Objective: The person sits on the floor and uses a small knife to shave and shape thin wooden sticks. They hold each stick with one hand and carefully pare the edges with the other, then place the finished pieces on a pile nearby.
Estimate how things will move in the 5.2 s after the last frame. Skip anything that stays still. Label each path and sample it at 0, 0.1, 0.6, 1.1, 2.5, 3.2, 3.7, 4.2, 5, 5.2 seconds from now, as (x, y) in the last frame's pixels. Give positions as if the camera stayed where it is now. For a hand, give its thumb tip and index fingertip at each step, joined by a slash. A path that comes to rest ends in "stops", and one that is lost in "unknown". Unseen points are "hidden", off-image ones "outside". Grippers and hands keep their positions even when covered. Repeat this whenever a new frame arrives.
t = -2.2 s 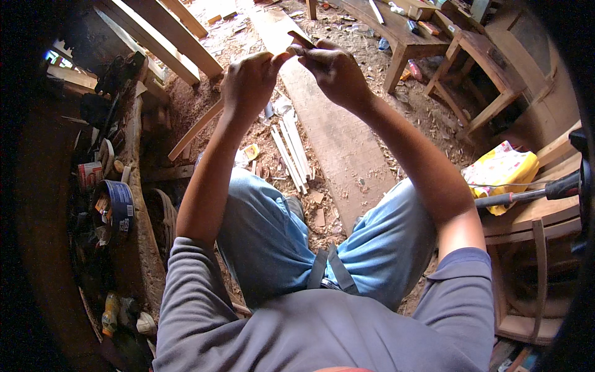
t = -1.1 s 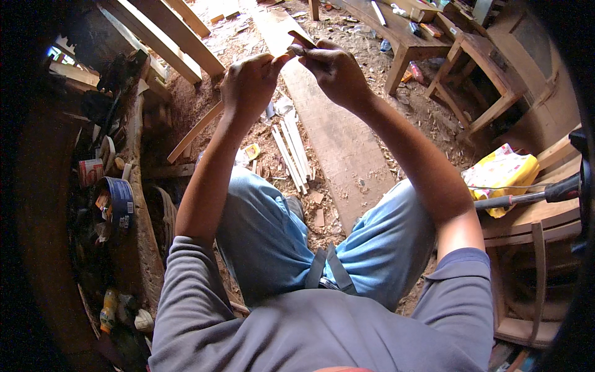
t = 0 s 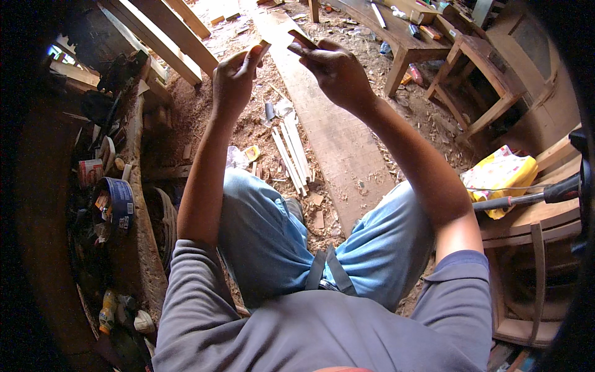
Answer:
small knife with a brown handle: (305, 41) (309, 40) (307, 36) (300, 37) (309, 31) (358, 20) (321, 38) (321, 39) stops
thin wooden stick: (247, 67) (244, 62) (242, 95) (246, 97) (248, 101) (236, 105) (257, 94) stops
left hand: (258, 49)/(260, 65) (247, 46)/(257, 66) (252, 46)/(261, 61) (279, 59)/(272, 58) (277, 60)/(271, 64) (257, 57)/(257, 62) (232, 41)/(256, 43) (272, 62)/(263, 52) (253, 56)/(259, 51) (248, 53)/(255, 46)
right hand: (301, 61)/(295, 54) (305, 58)/(297, 50) (301, 58)/(292, 46) (296, 58)/(286, 48) (307, 51)/(294, 43) (347, 30)/(337, 25) (319, 52)/(307, 46) stops

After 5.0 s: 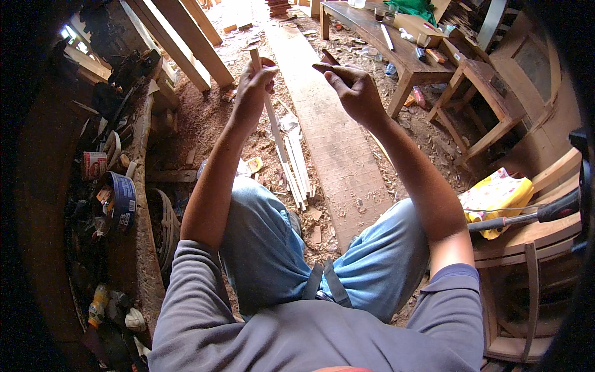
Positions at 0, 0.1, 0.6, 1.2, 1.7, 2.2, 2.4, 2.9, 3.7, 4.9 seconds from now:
small knife with a brown handle: (332, 60) (330, 60) (329, 55) (318, 55) stops
thin wooden stick: (271, 112) (272, 110) (288, 100) (282, 85) (281, 87) (281, 90) (281, 90) (282, 91) (250, 119) (246, 119)
left hand: (269, 69)/(275, 65) (265, 67)/(271, 60) (302, 84)/(301, 73) (301, 86)/(298, 78) (300, 86)/(296, 75) (299, 87)/(295, 76) (298, 87)/(296, 75) (300, 85)/(297, 78) stops
right hand: (329, 74)/(318, 68) (329, 74)/(318, 68) (323, 70)/(313, 60) (313, 75)/(305, 64) (314, 75)/(307, 65) (315, 77)/(310, 71) stops

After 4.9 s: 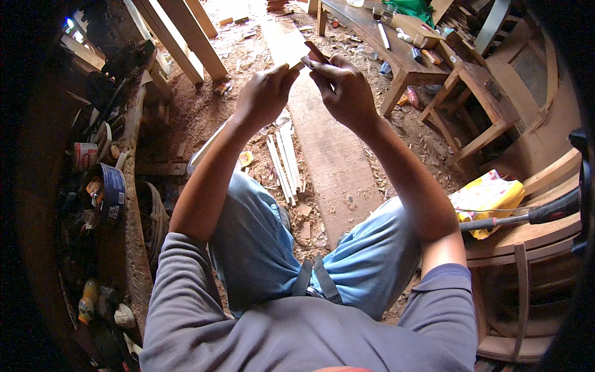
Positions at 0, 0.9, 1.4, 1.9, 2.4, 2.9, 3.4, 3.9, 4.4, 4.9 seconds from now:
left hand: (297, 75)/(291, 72) (297, 73)/(290, 72) (296, 73)/(289, 72) (298, 74)/(289, 75) (294, 73)/(286, 76) (286, 77)/(287, 73) (296, 75)/(289, 78) stops

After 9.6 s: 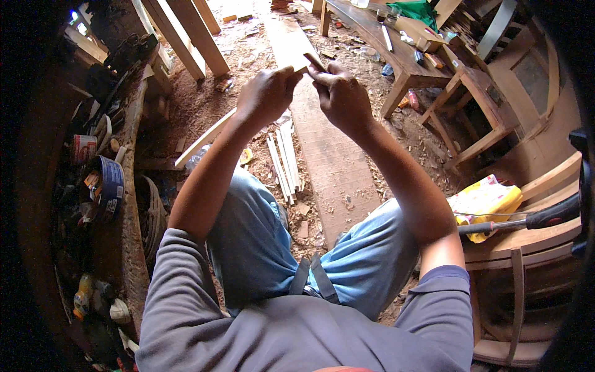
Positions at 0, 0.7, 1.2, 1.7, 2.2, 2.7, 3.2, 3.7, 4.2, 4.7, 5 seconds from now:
small knife with a brown handle: (316, 63) (320, 58) (321, 59) (320, 60) (320, 59) (319, 62) (319, 62) (353, 110) (348, 140) (355, 145) (354, 146)
thin wooden stick: (234, 112) (236, 112) (238, 114) (238, 113) (237, 115) (237, 114) (238, 114) (230, 106) (222, 192) (222, 193) (219, 203)
left hand: (302, 77)/(293, 82) (302, 77)/(293, 81) (305, 80)/(297, 85) (307, 82)/(298, 86) (306, 81)/(296, 84) (306, 83)/(294, 86) (304, 82)/(294, 87) (237, 98)/(231, 113) (234, 197)/(227, 196) (235, 199)/(227, 199) (250, 189)/(242, 185)
right hand: (313, 82)/(310, 79) (317, 76)/(311, 66) (318, 75)/(314, 71) (319, 76)/(314, 73) (318, 73)/(314, 72) (318, 77)/(314, 72) (318, 79)/(314, 74) (355, 116)/(350, 107) (349, 152)/(356, 149) (354, 156)/(365, 153) (354, 158)/(365, 154)

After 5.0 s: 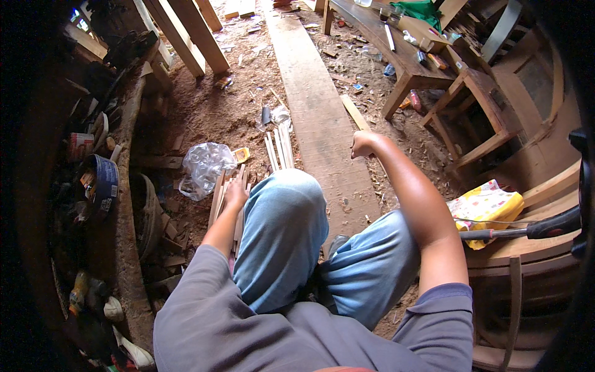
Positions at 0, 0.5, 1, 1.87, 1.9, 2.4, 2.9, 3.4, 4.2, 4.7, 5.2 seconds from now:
small knife with a brown handle: (353, 147) (356, 150) (355, 150) (345, 113) (344, 110) (337, 92) (346, 78) (347, 78) (340, 79) (338, 83) (329, 82)
thin wooden stick: hidden hidden (275, 162) (282, 83) (289, 81) (330, 117) (342, 93) (343, 94) (324, 101) (325, 102) (313, 111)
left hand: (246, 188)/(239, 185) (285, 186)/(281, 189) (284, 183)/(282, 188) (274, 73)/(265, 75) (282, 68)/(273, 68) (326, 78)/(315, 80) (332, 74)/(336, 95) (334, 77)/(340, 83) (330, 80)/(329, 84) (329, 75)/(332, 77) (318, 54)/(321, 64)
right hand: (353, 159)/(364, 155) (355, 162)/(365, 157) (356, 162)/(366, 159) (344, 121)/(341, 117) (344, 117)/(341, 113) (327, 117)/(325, 98) (339, 99)/(336, 82) (342, 97)/(342, 85) (339, 96)/(334, 84) (335, 99)/(333, 90) (323, 100)/(318, 91)

